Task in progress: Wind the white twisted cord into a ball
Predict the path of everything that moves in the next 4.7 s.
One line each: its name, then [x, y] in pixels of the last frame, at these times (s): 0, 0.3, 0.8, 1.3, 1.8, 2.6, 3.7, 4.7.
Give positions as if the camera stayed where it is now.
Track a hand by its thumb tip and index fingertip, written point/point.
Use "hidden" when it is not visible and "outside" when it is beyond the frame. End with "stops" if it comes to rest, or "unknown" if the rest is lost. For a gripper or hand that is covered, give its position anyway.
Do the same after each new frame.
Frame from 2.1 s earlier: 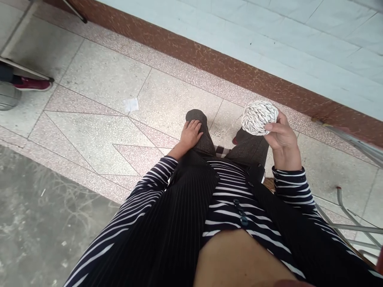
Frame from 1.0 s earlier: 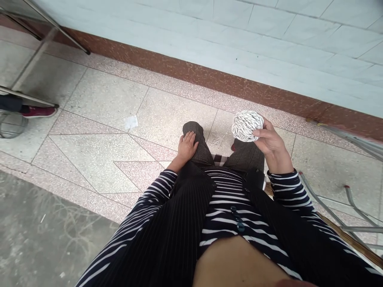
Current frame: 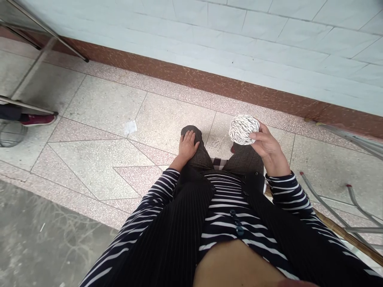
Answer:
ball of white twisted cord: [244, 130] [245, 130] [244, 130] [243, 129] [250, 125] [256, 124] [257, 133] [242, 135]
left hand: [198, 141]/[196, 133] [198, 140]/[195, 132] [198, 139]/[197, 131] [214, 134]/[215, 125] [238, 120]/[241, 124] [227, 114]/[228, 119] [226, 84]/[224, 90] [231, 112]/[230, 119]
right hand: [244, 135]/[244, 120] [245, 135]/[245, 120] [244, 135]/[244, 121] [243, 136]/[245, 119] [247, 132]/[249, 115] [257, 135]/[255, 112] [254, 147]/[256, 118] [238, 143]/[239, 126]

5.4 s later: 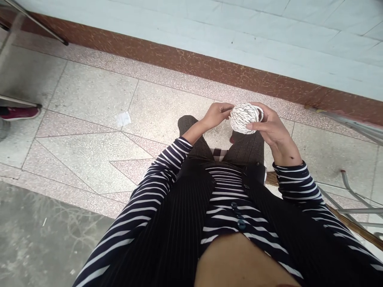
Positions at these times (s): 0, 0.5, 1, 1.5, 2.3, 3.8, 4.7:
ball of white twisted cord: [246, 118] [246, 121] [248, 118] [256, 123] [250, 121] [236, 117] [238, 122]
left hand: [239, 110]/[237, 115] [229, 102]/[231, 109] [230, 106]/[227, 114] [222, 76]/[222, 84] [234, 121]/[239, 119] [229, 111]/[228, 117] [230, 104]/[233, 108]
right hand: [243, 128]/[246, 106] [243, 129]/[246, 110] [247, 128]/[248, 105] [257, 139]/[257, 106] [247, 132]/[251, 109] [232, 121]/[234, 110] [235, 127]/[235, 113]

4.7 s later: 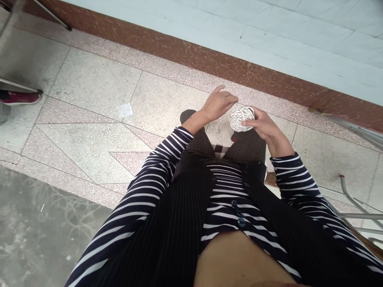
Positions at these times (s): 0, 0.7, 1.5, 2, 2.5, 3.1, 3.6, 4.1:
ball of white twisted cord: [242, 119] [259, 102] [294, 89] [297, 89] [317, 80] [343, 69] [336, 64] [356, 53]
left hand: [235, 100]/[237, 105] [231, 121]/[234, 118] [216, 103]/[224, 102] [213, 100]/[216, 96] [213, 99]/[218, 97] [214, 94]/[217, 95] [220, 105]/[222, 108] [238, 112]/[242, 102]
right hand: [239, 124]/[239, 110] [257, 109]/[258, 92] [302, 93]/[317, 44] [303, 94]/[317, 50] [330, 86]/[333, 48] [365, 64]/[365, 42] [353, 60]/outside [379, 45]/[319, 31]

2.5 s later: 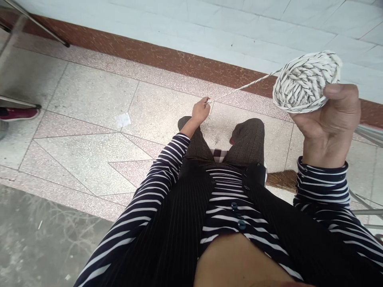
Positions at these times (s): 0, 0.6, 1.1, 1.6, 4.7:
ball of white twisted cord: [306, 82] [328, 70] [321, 67] [338, 56] [281, 52]
left hand: [209, 104]/[213, 102] [210, 99]/[212, 101] [216, 110]/[218, 112] [234, 115]/[237, 105] [231, 89]/[235, 88]
right hand: [315, 89]/[314, 53] [345, 67]/[343, 47] [333, 65]/[344, 10] [351, 52]/[299, 40] [292, 48]/[302, 8]

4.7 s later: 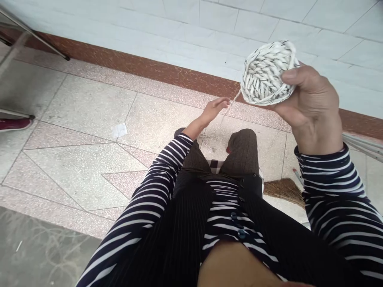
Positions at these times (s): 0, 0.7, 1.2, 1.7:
ball of white twisted cord: [269, 74] [347, 42] [364, 37] [339, 39]
left hand: [226, 102]/[230, 101] [225, 111]/[224, 116] [220, 114]/[222, 117] [222, 124]/[229, 124]

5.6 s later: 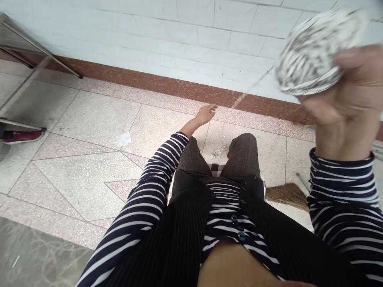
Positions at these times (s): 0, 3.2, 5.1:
ball of white twisted cord: [317, 53] [329, 57] [334, 57]
left hand: [215, 112]/[219, 108] [230, 87]/[226, 98] [207, 87]/[209, 94]

